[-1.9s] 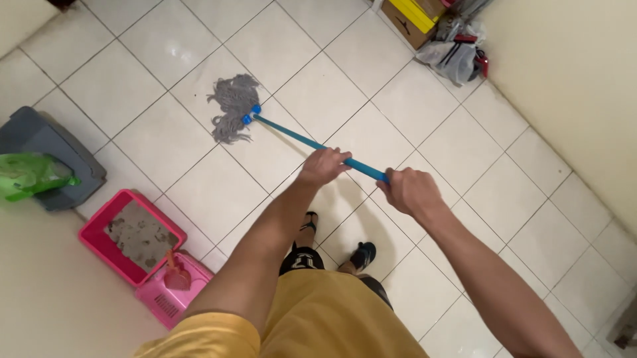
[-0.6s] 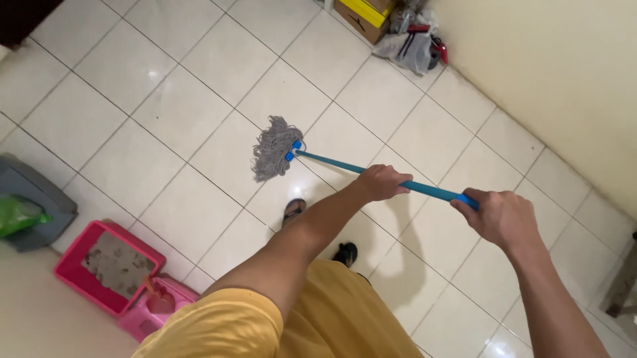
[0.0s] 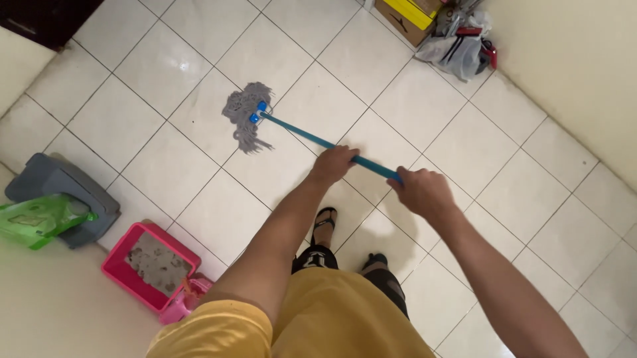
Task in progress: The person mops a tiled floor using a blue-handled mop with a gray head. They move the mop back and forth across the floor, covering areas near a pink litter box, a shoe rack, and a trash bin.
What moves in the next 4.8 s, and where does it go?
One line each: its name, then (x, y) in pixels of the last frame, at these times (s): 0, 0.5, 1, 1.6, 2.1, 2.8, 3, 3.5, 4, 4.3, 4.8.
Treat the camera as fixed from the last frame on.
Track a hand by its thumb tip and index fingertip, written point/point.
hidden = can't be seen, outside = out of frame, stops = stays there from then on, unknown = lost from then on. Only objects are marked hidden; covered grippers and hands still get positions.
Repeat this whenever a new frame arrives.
blue-handled mop with gray head: (307, 135) (326, 145) (438, 200) (421, 181) (325, 106) (349, 119) (387, 142) (474, 182) (438, 131) (381, 87) (341, 64)
left hand: (355, 164)/(358, 158) (383, 168)/(386, 158) (496, 223)/(507, 213) (474, 207)/(473, 202) (372, 138)/(377, 130) (407, 148)/(409, 133) (444, 170)/(448, 155) (529, 213)/(530, 203) (493, 162)/(489, 156) (431, 122)/(436, 114) (389, 103)/(391, 91)
right hand: (393, 184)/(402, 179) (428, 184)/(438, 186) (578, 263)/(584, 263) (541, 237)/(561, 249) (409, 155)/(417, 148) (452, 161)/(463, 162) (503, 190)/(510, 190) (605, 241)/(616, 252) (558, 178)/(574, 190) (480, 130)/(486, 127) (424, 108)/(431, 104)

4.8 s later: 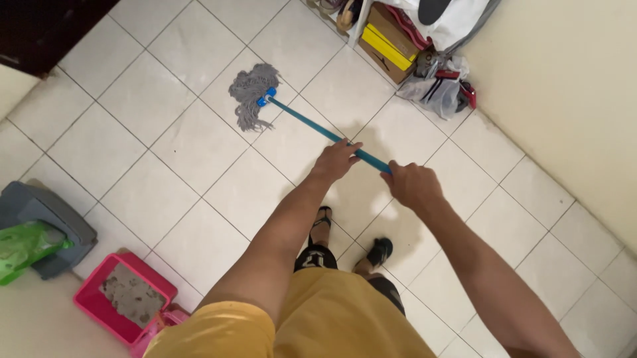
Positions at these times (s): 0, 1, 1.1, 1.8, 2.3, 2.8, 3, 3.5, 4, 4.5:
blue-handled mop with gray head: (309, 122) (409, 186) (401, 181) (314, 129) (388, 169) (470, 207) (457, 190) (382, 116) (376, 112) (468, 169)
left hand: (358, 157)/(361, 145) (478, 216)/(469, 211) (468, 211)/(460, 204) (288, 191)/(280, 172) (330, 216)/(321, 196) (383, 227)/(374, 205) (373, 214)/(361, 193) (334, 179)/(320, 157) (328, 210)/(308, 192) (428, 238)/(408, 215)
right hand: (385, 177)/(394, 170) (531, 239)/(544, 242) (513, 233)/(524, 235) (388, 168)/(389, 157) (490, 210)/(484, 197) (607, 262)/(595, 250) (588, 242)/(577, 232) (466, 156)/(461, 147) (457, 145)/(457, 134) (578, 206)/(571, 194)

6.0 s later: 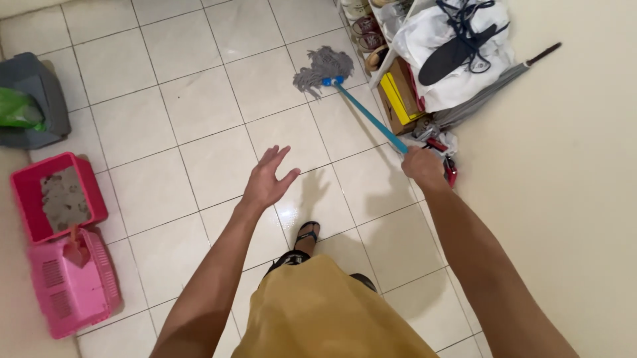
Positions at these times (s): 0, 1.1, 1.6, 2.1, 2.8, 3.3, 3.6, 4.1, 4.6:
blue-handled mop with gray head: (362, 109) (444, 226) (424, 160) (421, 177) (446, 202) (399, 107) (367, 47) (360, 35) (401, 103)
left hand: (297, 171)/(288, 147) (393, 251)/(385, 223) (370, 213)/(360, 189) (377, 231)/(368, 206) (394, 229)/(385, 202) (341, 135)/(330, 114) (307, 98)/(293, 80) (301, 100)/(288, 81) (348, 122)/(337, 99)
right hand: (411, 157)/(416, 159) (516, 295)/(520, 284) (481, 218)/(484, 217) (475, 241)/(479, 235) (524, 262)/(525, 256) (467, 153)/(469, 154) (414, 90)/(417, 93) (410, 83)/(414, 83) (473, 152)/(472, 150)

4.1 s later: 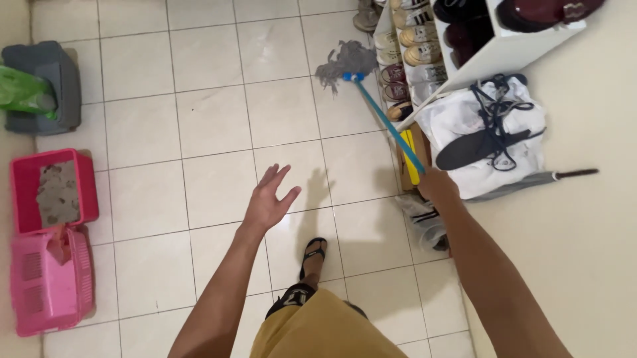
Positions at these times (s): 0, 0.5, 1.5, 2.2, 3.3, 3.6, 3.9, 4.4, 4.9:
blue-handled mop with gray head: (380, 114) (409, 197) (397, 144) (357, 76) (424, 218) (401, 175) (357, 110) (327, 86) (358, 159)
left hand: (299, 191)/(289, 168) (341, 234)/(336, 205) (330, 171)/(325, 144) (287, 150)/(277, 126) (347, 216)/(343, 188) (323, 190)/(317, 163) (281, 157)/(273, 132) (244, 151)/(236, 127) (288, 190)/(284, 163)
right hand: (422, 179)/(427, 175) (473, 272)/(473, 264) (457, 206)/(456, 197) (399, 133)/(401, 130) (520, 286)/(512, 267) (480, 226)/(473, 216) (411, 158)/(411, 152) (364, 137)/(368, 132) (419, 225)/(422, 215)

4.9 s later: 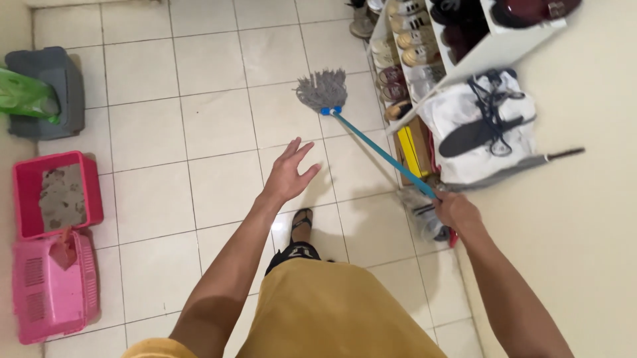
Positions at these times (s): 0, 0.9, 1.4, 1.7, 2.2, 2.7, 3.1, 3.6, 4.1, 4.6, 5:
blue-handled mop with gray head: (372, 144) (391, 171) (353, 119) (334, 116) (285, 129) (283, 107) (311, 68) (289, 104) (281, 111) (328, 100) (297, 109)
left hand: (318, 167)/(312, 143) (326, 185)/(324, 161) (305, 114)/(316, 97) (282, 96)/(297, 79) (229, 113)/(246, 99) (231, 136)/(251, 135) (262, 101)/(278, 105) (235, 128)/(252, 136) (229, 142)/(247, 148) (240, 85)/(260, 83) (228, 103)/(250, 104)
right hand: (433, 201)/(434, 193) (451, 227)/(466, 234) (382, 187)/(388, 183) (354, 183)/(365, 186) (271, 201)/(283, 214) (227, 165)/(229, 181) (244, 111)/(245, 118) (221, 161)/(219, 173) (212, 161)/(207, 170) (259, 139)/(267, 147) (233, 172)/(243, 181)

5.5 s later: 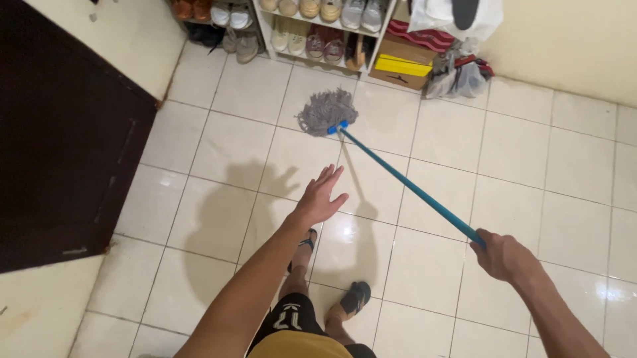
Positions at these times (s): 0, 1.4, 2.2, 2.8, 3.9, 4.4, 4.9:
blue-handled mop with gray head: (390, 169) (410, 205) (372, 126) (339, 93) (466, 107) (366, 104) (387, 117)
left hand: (346, 194)/(341, 168) (365, 220)/(358, 192) (358, 169)/(346, 146) (345, 138)/(323, 121) (443, 179)/(412, 162) (421, 219)/(387, 208) (438, 216)/(406, 208)
right hand: (476, 246)/(483, 248) (521, 281)/(523, 270) (466, 163)/(465, 156) (420, 120)/(425, 118) (575, 69)/(592, 69) (439, 78)/(432, 64) (488, 89)/(476, 80)

